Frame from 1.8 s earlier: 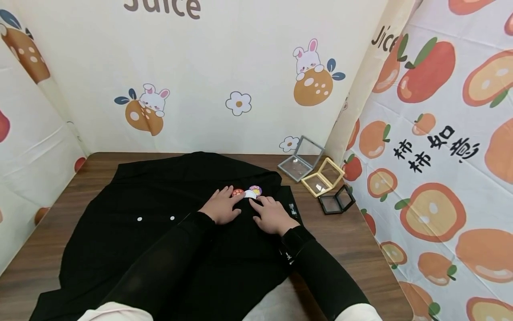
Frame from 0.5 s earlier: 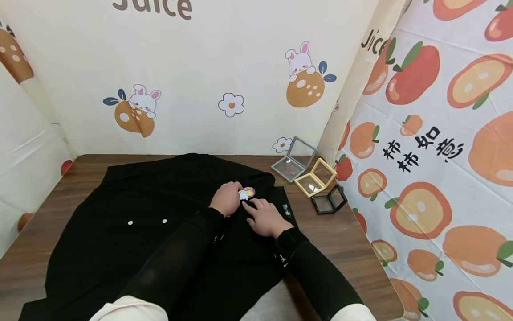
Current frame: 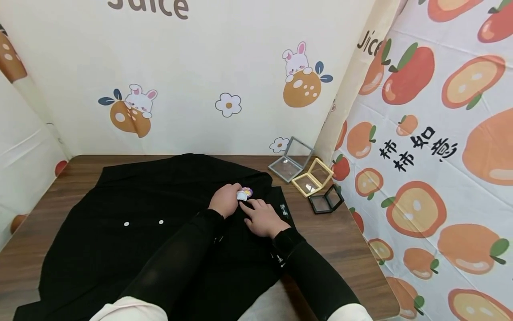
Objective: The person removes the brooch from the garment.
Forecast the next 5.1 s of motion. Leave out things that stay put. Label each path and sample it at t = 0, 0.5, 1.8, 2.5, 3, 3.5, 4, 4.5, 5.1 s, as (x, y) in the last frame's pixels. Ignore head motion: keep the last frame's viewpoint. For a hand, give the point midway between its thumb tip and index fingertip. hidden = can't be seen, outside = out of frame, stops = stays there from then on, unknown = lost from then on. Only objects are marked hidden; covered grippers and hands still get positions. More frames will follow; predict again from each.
orange round brooch: (241, 195) (236, 196) (212, 204) (212, 213) (215, 219) stops
left hand: (240, 194) (233, 195) (204, 203) (203, 215) (208, 221) stops
right hand: (241, 212) (240, 212) (239, 215) (222, 215) (218, 220) stops

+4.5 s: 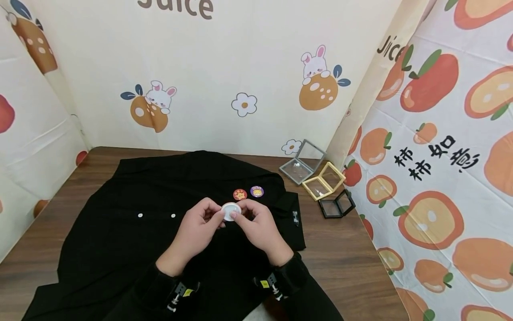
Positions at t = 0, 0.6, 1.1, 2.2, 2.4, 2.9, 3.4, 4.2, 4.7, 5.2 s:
orange round brooch: (231, 211) (231, 213) (232, 216) (231, 220) (231, 222) (248, 212) (275, 173) (306, 171) (304, 172) (301, 170)
left hand: (222, 214) (223, 215) (225, 213) (225, 219) (225, 220) (223, 229) (215, 235) (226, 244) (226, 244) unknown
right hand: (232, 214) (232, 215) (231, 218) (228, 217) (227, 218) (247, 213) (275, 176) (311, 175) (309, 175) (302, 171)

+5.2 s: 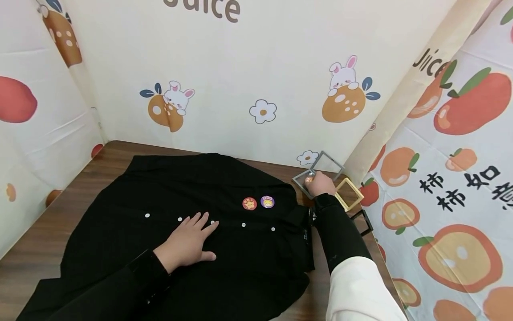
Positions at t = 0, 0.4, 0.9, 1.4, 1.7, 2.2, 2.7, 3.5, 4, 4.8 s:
red round brooch: (249, 203) (249, 203) (249, 203) (249, 203) (249, 203) (249, 203) (249, 203) (252, 201) (253, 198) (255, 193)
right hand: (311, 181) (310, 187) (309, 188) (284, 206) (271, 206) (258, 202) (256, 209) (255, 216) (255, 209) (255, 206)

